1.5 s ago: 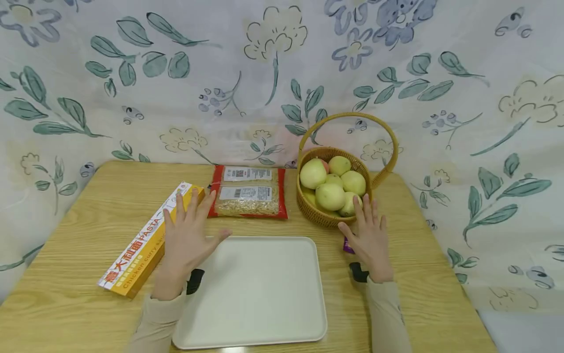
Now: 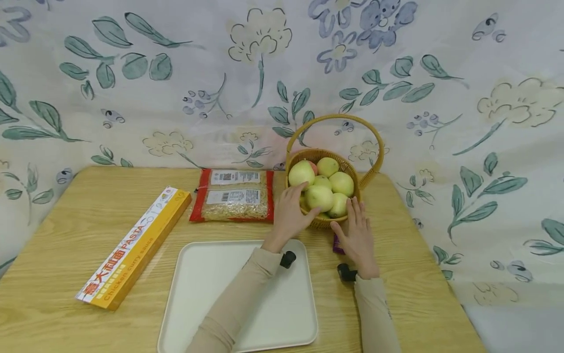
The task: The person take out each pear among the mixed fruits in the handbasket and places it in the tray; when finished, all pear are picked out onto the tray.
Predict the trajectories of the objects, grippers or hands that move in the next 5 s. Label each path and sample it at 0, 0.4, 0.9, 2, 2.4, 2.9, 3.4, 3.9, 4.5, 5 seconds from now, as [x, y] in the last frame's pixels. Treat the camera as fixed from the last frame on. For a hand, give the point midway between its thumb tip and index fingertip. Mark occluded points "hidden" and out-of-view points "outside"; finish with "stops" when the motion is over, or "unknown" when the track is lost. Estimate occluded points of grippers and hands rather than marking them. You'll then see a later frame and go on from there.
yellow-green pear: [319, 198] [320, 198] [322, 198] [306, 206] [298, 220] [294, 232] [296, 239] [298, 243] [297, 249] [297, 249]
left hand: [309, 194] [314, 193] [319, 195] [303, 202] [295, 217] [292, 231] [295, 236] [298, 241] [302, 220] [304, 182]

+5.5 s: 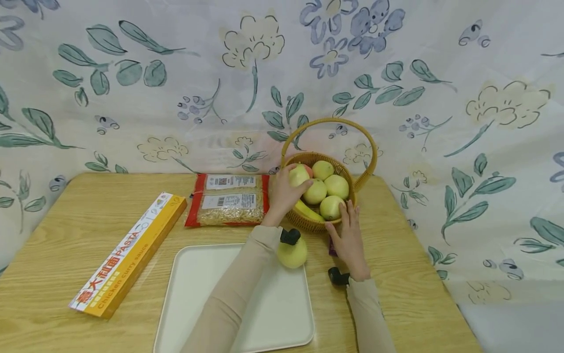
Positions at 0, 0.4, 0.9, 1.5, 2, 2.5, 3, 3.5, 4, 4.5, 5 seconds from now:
yellow-green pear: [298, 176] [299, 177] [316, 198] [314, 198] [285, 201] [259, 224] [258, 238] [262, 242] [266, 253] stops
left hand: [299, 172] [299, 173] [312, 192] [313, 192] [283, 197] [257, 219] [255, 236] [261, 242] [264, 243] [291, 201] [307, 180]

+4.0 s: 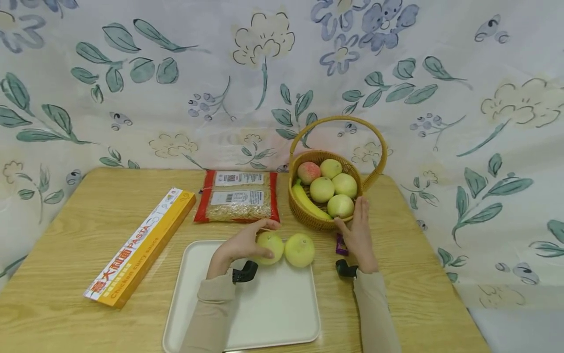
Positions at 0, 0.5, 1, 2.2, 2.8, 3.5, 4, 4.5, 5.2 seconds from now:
yellow-green pear: [322, 189] [322, 189] [322, 189] [325, 188] [325, 187] [324, 181] [317, 178] [300, 190] [254, 204]
left hand: [271, 240] [299, 199] [316, 179] [324, 180] [324, 181] [321, 173] [314, 169] [295, 182] [249, 196]

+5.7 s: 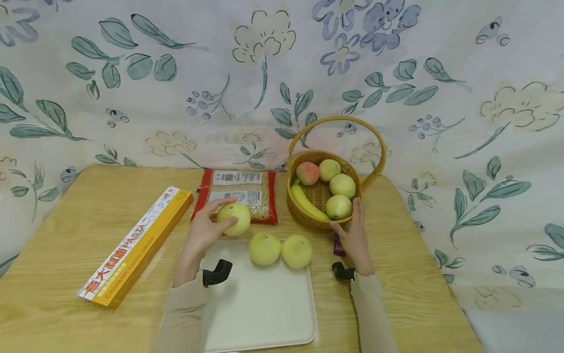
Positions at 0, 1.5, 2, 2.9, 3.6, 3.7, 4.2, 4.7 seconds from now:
yellow-green pear: [234, 219] [233, 248] stops
left hand: [229, 210] [240, 226] [285, 200] [329, 189] [344, 197] [345, 197] [345, 202] [344, 206]

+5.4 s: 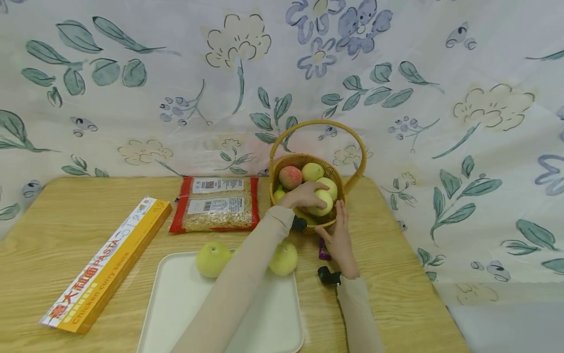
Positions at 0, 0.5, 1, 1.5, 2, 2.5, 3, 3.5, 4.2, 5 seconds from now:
yellow-green pear: [320, 202] [308, 201] [294, 205] [236, 211] [176, 243] [176, 255] [175, 263] stops
left hand: [322, 198] [307, 193] [292, 196] [231, 202] [171, 232] [171, 242] [171, 236] [245, 204] [305, 183] [330, 178]

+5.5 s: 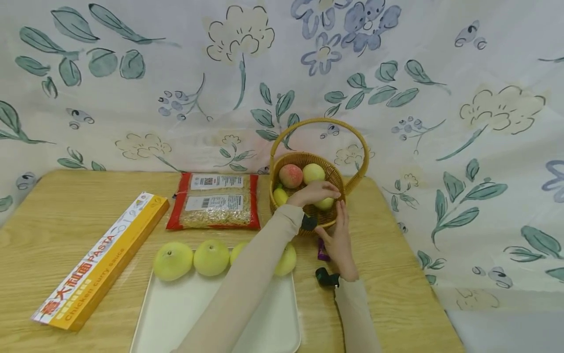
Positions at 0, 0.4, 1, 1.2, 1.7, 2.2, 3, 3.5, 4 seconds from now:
yellow-green pear: [323, 199] [315, 204] [315, 195] [313, 191] [308, 197] [299, 224] [281, 272] [279, 289] [281, 291]
left hand: [333, 194] [319, 197] [318, 188] [314, 184] [308, 187] [297, 214] [279, 272] [280, 290] [281, 294]

